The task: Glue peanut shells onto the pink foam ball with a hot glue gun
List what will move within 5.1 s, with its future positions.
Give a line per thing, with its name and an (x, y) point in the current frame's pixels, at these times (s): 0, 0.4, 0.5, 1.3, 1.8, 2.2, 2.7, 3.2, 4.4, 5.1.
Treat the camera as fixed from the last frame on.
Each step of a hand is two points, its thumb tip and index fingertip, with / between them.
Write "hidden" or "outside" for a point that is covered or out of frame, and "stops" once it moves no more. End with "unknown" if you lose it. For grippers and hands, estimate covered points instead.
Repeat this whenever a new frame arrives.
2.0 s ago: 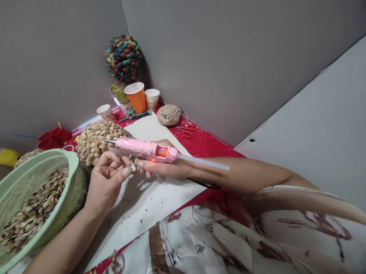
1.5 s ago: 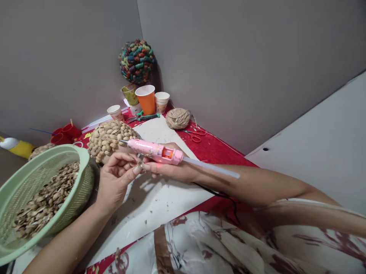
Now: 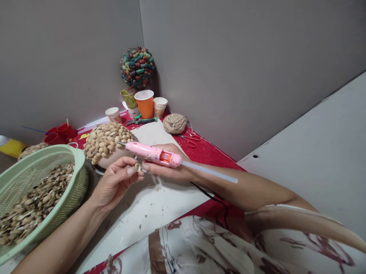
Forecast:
pink hot glue gun: hidden (150, 159) (149, 159) (151, 161) (152, 160) (155, 152) (162, 148) (159, 165) (158, 168) (154, 166)
peanut shell: (137, 167) (140, 168) (140, 167) (140, 168) (142, 170) (142, 173) (121, 167) (111, 155) (115, 153) (114, 154)
left hand: (137, 170)/(136, 164) (141, 171)/(136, 167) (141, 171)/(136, 167) (139, 173)/(136, 167) (140, 173)/(132, 162) (141, 174)/(133, 166) (118, 170)/(110, 163) (110, 156)/(105, 155) (116, 155)/(106, 155) (115, 156)/(105, 155)

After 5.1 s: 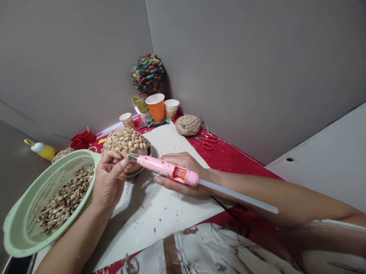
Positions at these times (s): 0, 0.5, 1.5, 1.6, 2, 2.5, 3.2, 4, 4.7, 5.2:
pink hot glue gun: (166, 170) (166, 169) (166, 170) (166, 169) (165, 171) (166, 168) (165, 171) (163, 172) (177, 135) (126, 108)
peanut shell: (128, 158) (128, 157) (127, 156) (127, 156) (127, 155) (130, 158) (130, 157) (127, 156) (92, 155) (108, 165)
left hand: (129, 159)/(120, 159) (128, 160)/(119, 158) (126, 158)/(117, 155) (126, 158)/(116, 155) (126, 158)/(116, 155) (128, 159)/(119, 157) (129, 159)/(120, 156) (127, 158)/(118, 156) (89, 158)/(79, 157) (106, 168)/(91, 166)
right hand: (154, 180)/(170, 178) (155, 178)/(172, 177) (154, 178)/(171, 178) (154, 178)/(171, 179) (154, 180)/(170, 181) (155, 177)/(173, 179) (155, 179)/(170, 180) (154, 179)/(167, 181) (156, 145)/(159, 149) (116, 124)/(113, 116)

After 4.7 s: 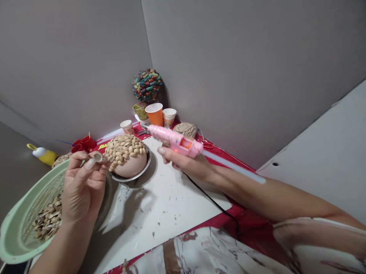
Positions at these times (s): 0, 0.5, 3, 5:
pink hot glue gun: (174, 140) (129, 115) (128, 128) (128, 129)
peanut shell: (98, 157) (111, 167) (122, 164) (124, 164)
left hand: (96, 159)/(86, 158) (110, 169)/(96, 167) (123, 171)/(124, 164) (125, 173)/(125, 166)
right hand: (155, 149)/(158, 152) (119, 130)/(116, 122) (119, 143)/(132, 135) (118, 142)/(129, 137)

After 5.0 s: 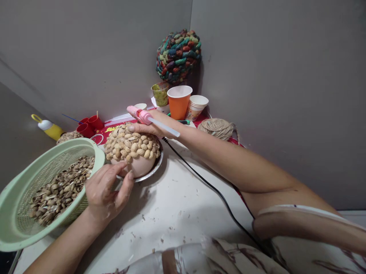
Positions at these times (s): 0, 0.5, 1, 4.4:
left hand: (128, 174)/(130, 166) (124, 218)/(130, 215) unknown
right hand: (125, 132)/(139, 126) (125, 132)/(144, 127) (124, 131)/(138, 125) (133, 128)/(134, 151)

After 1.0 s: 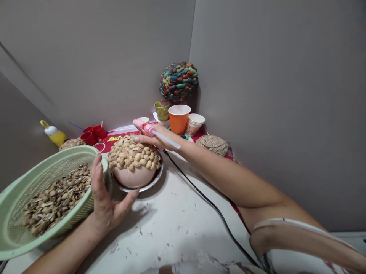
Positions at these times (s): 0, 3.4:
pink hot glue gun: (144, 127) (168, 114)
right hand: (131, 141)/(143, 136) (149, 139)/(148, 157)

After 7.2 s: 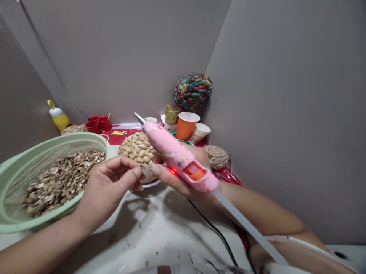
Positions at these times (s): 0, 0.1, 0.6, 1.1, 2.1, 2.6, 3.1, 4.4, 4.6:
pink hot glue gun: (176, 156) (172, 154) (173, 174) (177, 180) (179, 183) (176, 187) (181, 190) (186, 194) (193, 191)
peanut shell: (142, 168) (145, 165) (157, 182) (166, 194) (164, 197) (166, 198) (165, 206) (169, 218) (173, 226)
left hand: (144, 170)/(140, 174) (146, 168)/(143, 172) (161, 187)/(156, 188) (169, 195)/(163, 188) (166, 199)/(160, 190) (167, 200)/(160, 192) (163, 205)/(155, 187) (169, 221)/(155, 204) (176, 229)/(159, 206)
right hand: (151, 167)/(162, 169) (152, 168)/(163, 167) (157, 189)/(168, 187) (166, 200)/(173, 195) (166, 202)/(174, 197) (169, 206)/(176, 201) (166, 209)/(168, 203) (166, 214)/(166, 214) (170, 228)/(173, 224)

